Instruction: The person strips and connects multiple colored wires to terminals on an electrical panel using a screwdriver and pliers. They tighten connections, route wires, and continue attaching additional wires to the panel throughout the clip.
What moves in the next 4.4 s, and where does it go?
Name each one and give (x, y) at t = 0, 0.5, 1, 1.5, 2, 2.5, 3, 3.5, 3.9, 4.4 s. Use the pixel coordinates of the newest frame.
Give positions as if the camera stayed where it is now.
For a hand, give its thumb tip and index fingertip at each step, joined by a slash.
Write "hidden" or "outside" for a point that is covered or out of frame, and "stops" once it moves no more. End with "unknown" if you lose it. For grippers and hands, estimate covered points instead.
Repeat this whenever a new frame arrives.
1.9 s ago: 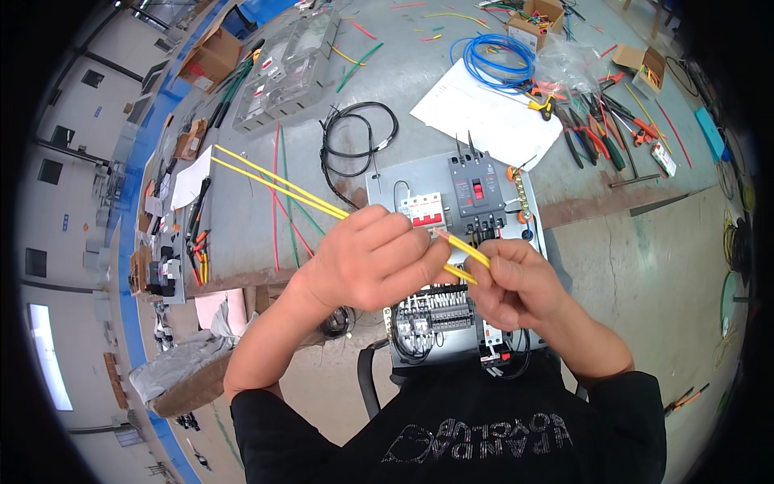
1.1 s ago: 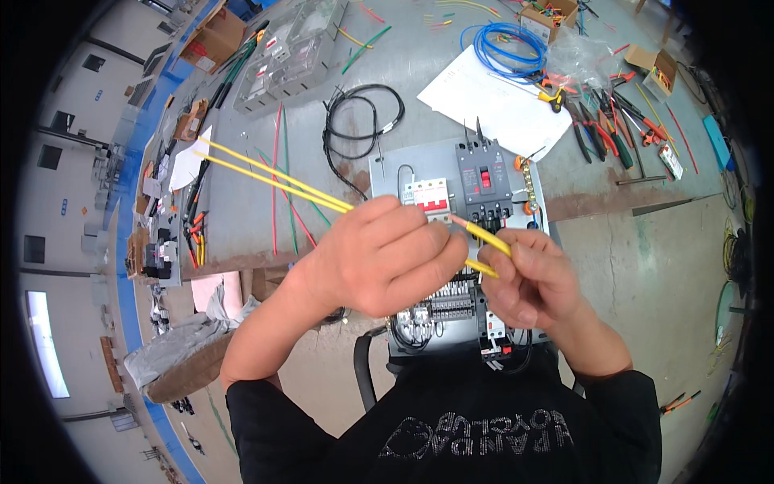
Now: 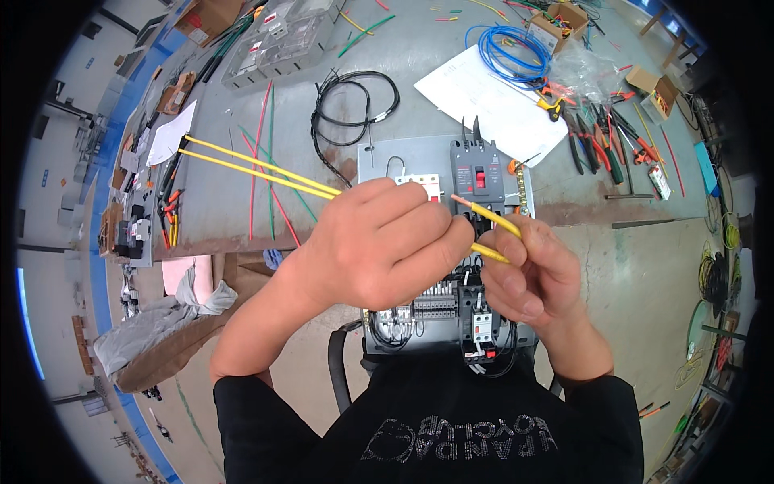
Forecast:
pair of yellow wires: (375, 208) (375, 223) (399, 233) (507, 247) (531, 257) (521, 237) (659, 219) (587, 200) (538, 176) (501, 198)
left hand: (436, 244)/(453, 223) (438, 251)/(455, 232) (452, 249)/(469, 227) (467, 245)/(489, 222) (496, 258)/(514, 233) (492, 229)/(513, 206) (492, 237)/(507, 212) (463, 243)/(468, 226) (444, 231)/(452, 218) unknown
right hand: (532, 217)/(518, 258) (539, 224)/(522, 264) (560, 228)/(537, 268) (583, 271)/(537, 289) (557, 344)/(516, 317) (549, 291)/(518, 296) (720, 371)/(662, 347) (676, 357)/(606, 316) (596, 293)/(549, 281) (574, 280)/(533, 271)

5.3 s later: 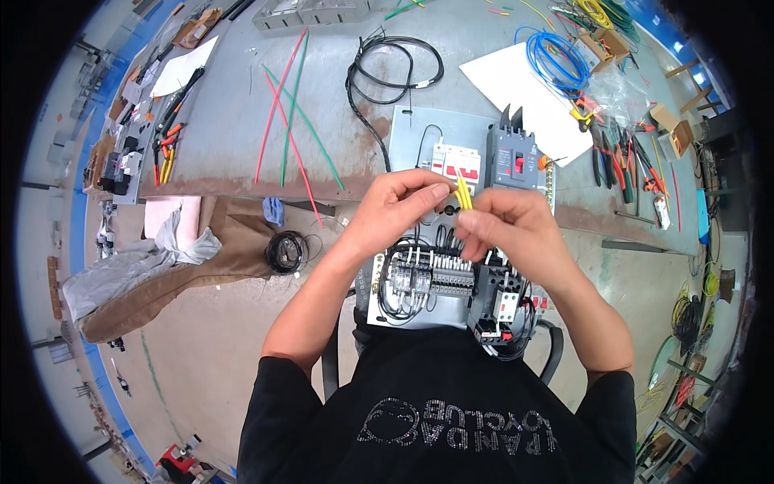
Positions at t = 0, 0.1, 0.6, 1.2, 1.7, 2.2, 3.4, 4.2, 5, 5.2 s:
pair of yellow wires: (464, 198) (463, 199) (452, 221) (450, 223) (451, 225) (446, 220) (444, 210) stops
left hand: (441, 187)/(451, 189) (446, 185)/(458, 188) (451, 203)/(457, 209) (451, 203)/(455, 213) (454, 203)/(456, 213) (448, 206)/(448, 215) (445, 207)/(436, 216) (444, 208)/(434, 208) (438, 222)/(441, 201) (439, 218)/(443, 199)
right hand: (460, 212)/(464, 231) (460, 220)/(463, 237) (445, 228)/(444, 247) (446, 222)/(439, 238) (446, 242)/(443, 246) (444, 228)/(443, 240) (440, 226)/(450, 236) (443, 224)/(453, 233) stops

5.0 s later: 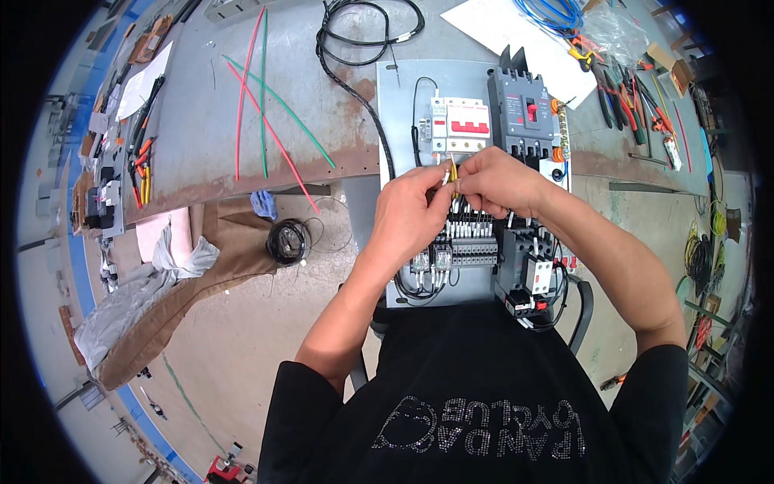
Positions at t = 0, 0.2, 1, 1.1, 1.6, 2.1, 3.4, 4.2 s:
pair of yellow wires: (453, 177) (453, 176) (456, 176) (454, 174) (455, 174) (455, 172) (458, 200) (459, 197)
electrical panel with breakers: (474, 186) (474, 186) (474, 186) (474, 186) (474, 186) (474, 186) (475, 201) (475, 202)
left hand: (447, 186)/(446, 162) (448, 181)/(448, 160) (447, 183)/(449, 161) (447, 183)/(448, 161) (456, 204)/(449, 159) (452, 193)/(448, 159) (410, 225)/(398, 211) (458, 219)/(450, 211)
right hand: (457, 187)/(467, 197) (457, 187)/(468, 197) (456, 184)/(467, 194) (455, 183)/(466, 194) (457, 177)/(458, 187) (461, 178)/(455, 184) (458, 203)/(454, 205) (462, 198)/(453, 200)

